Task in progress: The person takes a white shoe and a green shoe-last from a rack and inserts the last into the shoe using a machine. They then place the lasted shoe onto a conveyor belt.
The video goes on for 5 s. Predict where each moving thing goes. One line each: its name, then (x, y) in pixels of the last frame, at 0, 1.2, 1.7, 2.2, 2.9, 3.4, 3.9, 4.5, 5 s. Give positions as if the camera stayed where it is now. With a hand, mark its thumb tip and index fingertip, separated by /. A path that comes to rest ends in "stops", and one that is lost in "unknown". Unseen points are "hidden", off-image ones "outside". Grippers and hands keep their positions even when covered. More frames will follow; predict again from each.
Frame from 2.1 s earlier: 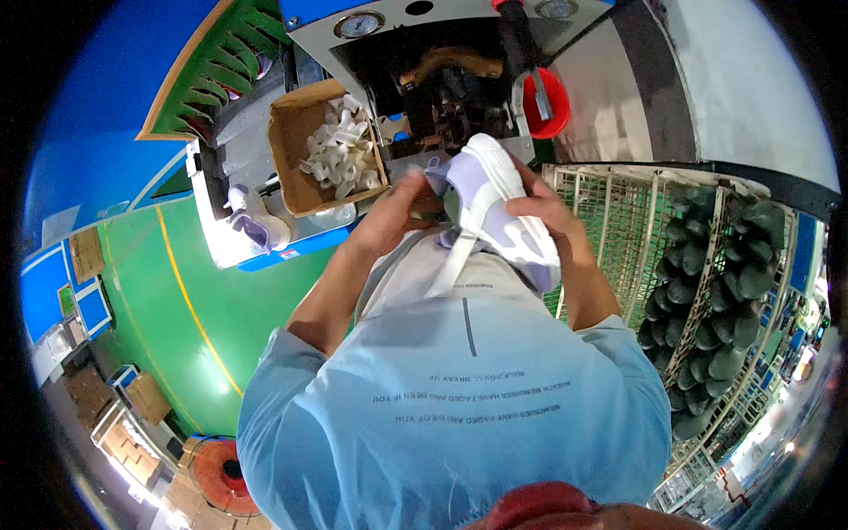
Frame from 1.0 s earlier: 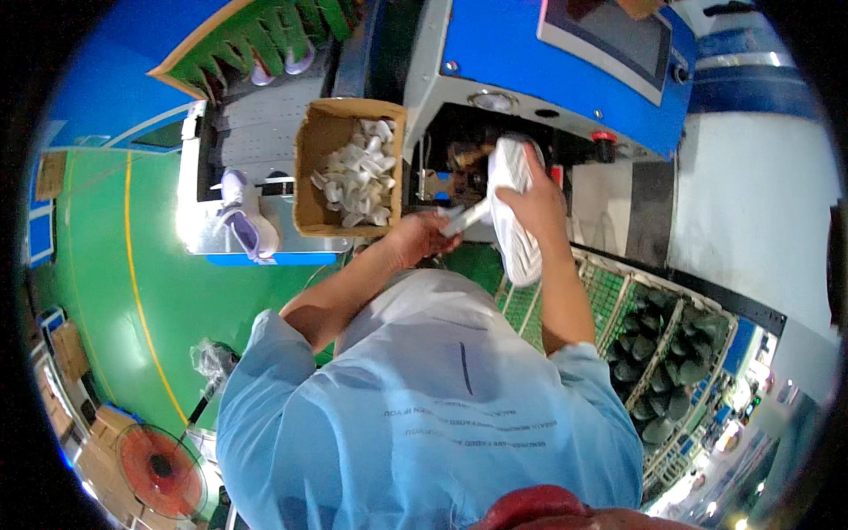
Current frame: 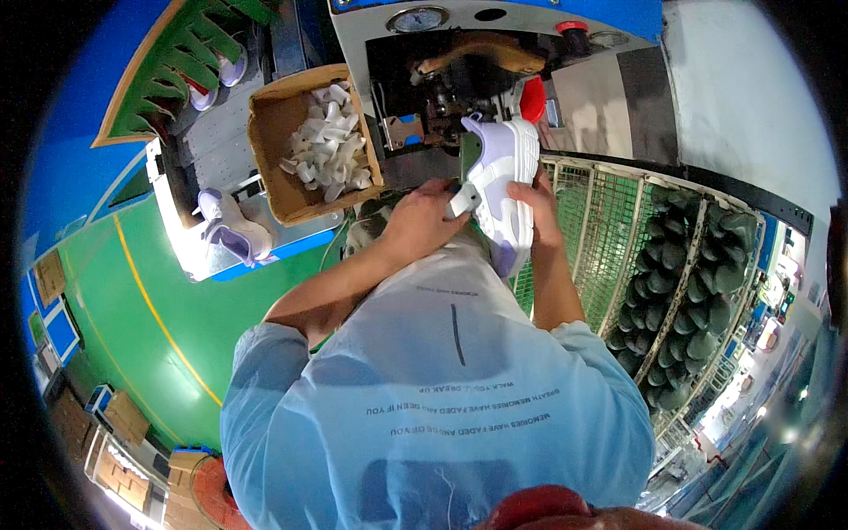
white and lavender sneaker: (505, 192) (487, 114) (473, 229) (406, 222) (511, 290) (407, 239) (236, 208) (295, 380) hidden
white and lavender sneaker: (232, 229) (232, 229) (232, 229) (232, 229) hidden hidden (207, 236) (302, 409) hidden
green shoe last: hidden hidden (481, 139) (475, 172) (581, 419) hidden hidden hidden hidden
left hand: (465, 221)/(453, 207) (411, 170)/(422, 179) (455, 176)/(481, 216) (401, 189)/(413, 194) (516, 282)/(509, 274) (363, 255)/(366, 237) (259, 251)/(248, 245) (321, 401)/(310, 404) (374, 522)/(382, 524)
right hand: (512, 185)/(518, 153) (479, 123)/(498, 77) (475, 265)/(472, 235) (478, 224)/(495, 191) (578, 414)/(583, 422) (567, 374)/(585, 377) (526, 190)/(530, 172) (460, 152)/(450, 130) (394, 183)/(375, 168)

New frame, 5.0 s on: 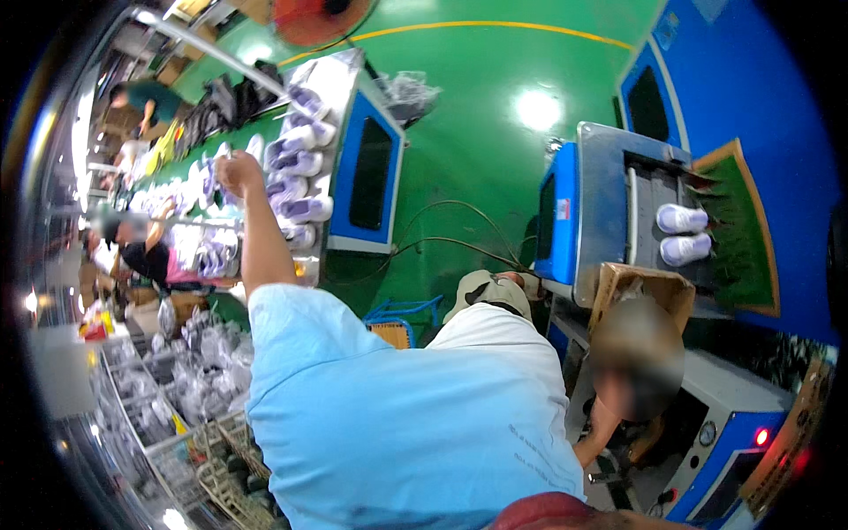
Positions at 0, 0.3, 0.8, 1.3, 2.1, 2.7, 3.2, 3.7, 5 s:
white and lavender sneaker: (685, 248) (685, 248) (673, 257) (672, 246) (653, 407) (569, 436) (547, 427) (577, 447) (568, 445)
left hand: (236, 151)/(226, 157) (525, 182)/(526, 177) (685, 270)/(688, 252) (694, 251)/(693, 247) (665, 407)/(676, 397) (636, 411)/(625, 414) (603, 418)/(592, 415) (584, 419)/(586, 422) (601, 438)/(599, 428)
right hand: (612, 372)/(623, 360) (716, 445)/(726, 445) (715, 419)/(724, 439) (722, 407)/(730, 423) (653, 439)/(658, 491) (585, 470)/(602, 450) (572, 453)/(586, 437) (606, 462)/(613, 473) (591, 462)/(604, 442)

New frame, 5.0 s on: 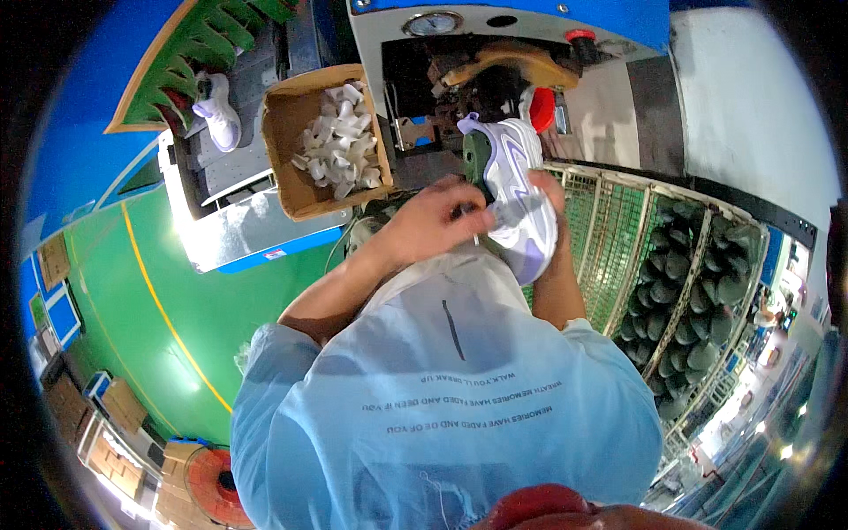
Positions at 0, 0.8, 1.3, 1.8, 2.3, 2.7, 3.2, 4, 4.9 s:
white and lavender sneaker: (514, 196) (526, 155) (487, 119) (480, 123) (469, 262) (478, 235) (475, 227) (220, 218) (222, 233)
green shoe last: hidden hidden hidden hidden (488, 154) (525, 170) (610, 203) hidden hidden
left hand: (483, 213)/(474, 197) (499, 191)/(494, 179) (457, 165)/(458, 162) (434, 164)/(441, 176) (469, 200)/(477, 220) (487, 227)/(466, 221) (491, 198)/(487, 207) (235, 250)/(235, 254) (238, 108)/(226, 112)
right hand: (529, 175)/(499, 152) (521, 149)/(553, 106) (468, 124)/(492, 72) (478, 156)/(501, 111) (509, 211)/(540, 192) (522, 203)/(534, 163) (599, 195)/(609, 212) (573, 133)/(571, 116) (416, 60)/(449, 4)

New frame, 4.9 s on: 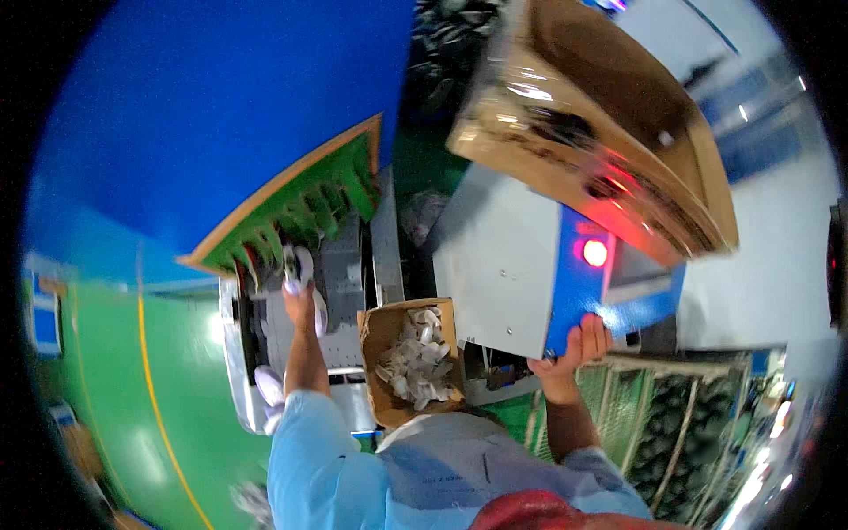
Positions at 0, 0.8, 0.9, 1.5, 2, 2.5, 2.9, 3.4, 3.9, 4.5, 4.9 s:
white and lavender sneaker: (302, 281) (545, 420) (546, 421) (570, 429) (554, 433) (567, 389) (545, 356) (556, 366) (522, 445) (519, 421) (541, 438)
green shoe last: hidden hidden hidden hidden hidden hidden hidden hidden (554, 389) (607, 415) (623, 395)
left hand: (309, 284)/(293, 281) (509, 461)/(505, 401) (510, 457)/(506, 405) (523, 431)/(521, 432) (524, 410)/(522, 409) (531, 408)/(527, 401) (511, 378)/(511, 378) (457, 388)/(459, 390) (526, 420)/(531, 430) (507, 429)/(504, 417) (532, 441)/(524, 433)
right hand: (548, 360)/(576, 325) (564, 418)/(562, 363) (566, 415)/(559, 367) (572, 430)/(570, 384) (563, 430)/(552, 390) (574, 381)/(585, 346) (537, 357)/(557, 317) (543, 361)/(572, 331) (552, 447)/(573, 414) (591, 422)/(602, 422) (611, 400)/(615, 405)

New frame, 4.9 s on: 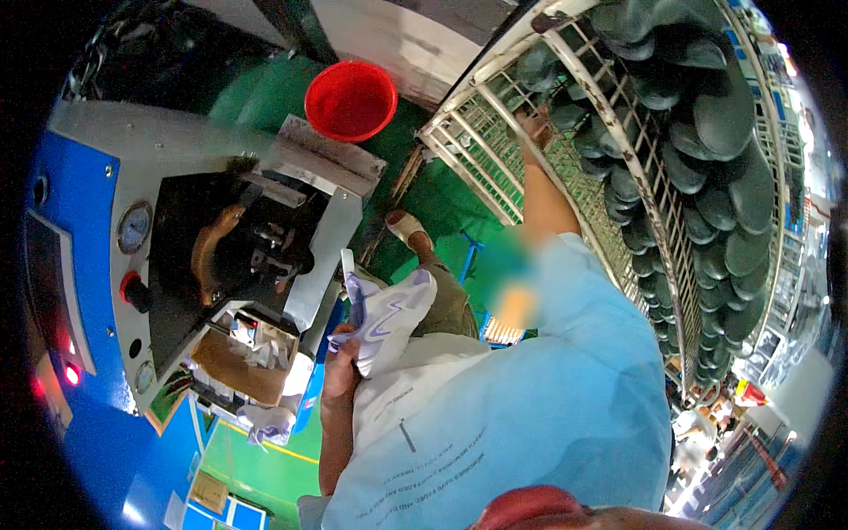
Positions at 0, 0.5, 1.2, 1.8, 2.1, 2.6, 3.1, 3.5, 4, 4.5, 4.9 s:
white and lavender sneaker: (269, 421) (269, 421) (303, 448) (551, 527) hidden hidden hidden hidden hidden hidden hidden
white and lavender sneaker: (386, 315) (266, 407) (295, 432) (547, 516) hidden hidden hidden hidden hidden hidden hidden
white and lavender sneaker: (189, 325) (189, 325) (189, 325) (189, 325) (189, 325) (204, 323) (216, 318) (223, 373) (248, 329) (303, 311) (329, 282)
left hand: (357, 345)/(354, 333) (275, 447)/(273, 441) (324, 441)/(324, 443) (549, 515)/(556, 507) (435, 489)/(439, 485) (214, 351)/(206, 353) (203, 342)/(204, 342) (230, 446)/(215, 404) (236, 398)/(228, 384) (297, 373)/(311, 373) (261, 369)/(289, 356)
right hand: (522, 125)/(539, 123) (419, 189)/(417, 179) (284, 329)/(280, 313) (293, 371)/(287, 360) (228, 389)/(220, 384) (137, 382)/(113, 365) (152, 398)/(120, 381) (223, 448)/(172, 406) (266, 439)/(188, 396) (314, 380)/(249, 326) (313, 333)/(277, 294)

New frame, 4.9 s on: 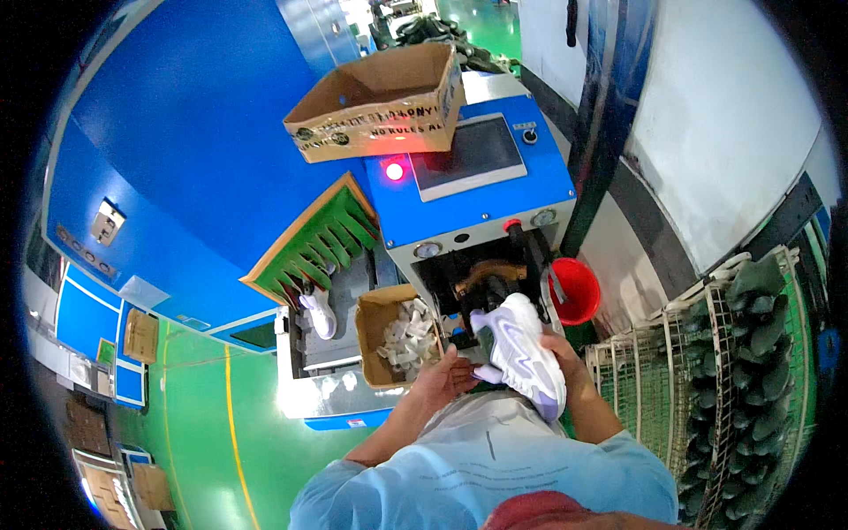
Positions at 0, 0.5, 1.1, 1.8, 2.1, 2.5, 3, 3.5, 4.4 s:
white and lavender sneaker: (525, 352) (523, 361) (494, 315) (488, 309) (493, 376) (479, 396) (540, 401) (521, 395) (326, 388)
green shoe last: hidden hidden hidden hidden (502, 318) (489, 326) (660, 403) hidden hidden
left hand: (445, 346)/(463, 361) (493, 383)/(494, 373) (494, 340)/(499, 341) (468, 341)/(474, 353) (489, 351)/(514, 377) (471, 379)/(476, 386) (505, 400)/(502, 390) (474, 392)/(471, 385) (317, 333)/(320, 344)
right hand: (541, 346)/(515, 322) (542, 358)/(539, 334) (492, 316)/(513, 267) (499, 322)/(523, 278) (508, 402)/(527, 356) (488, 343)/(503, 329) (650, 399)/(658, 409) (641, 382)/(651, 382) (396, 249)/(407, 221)

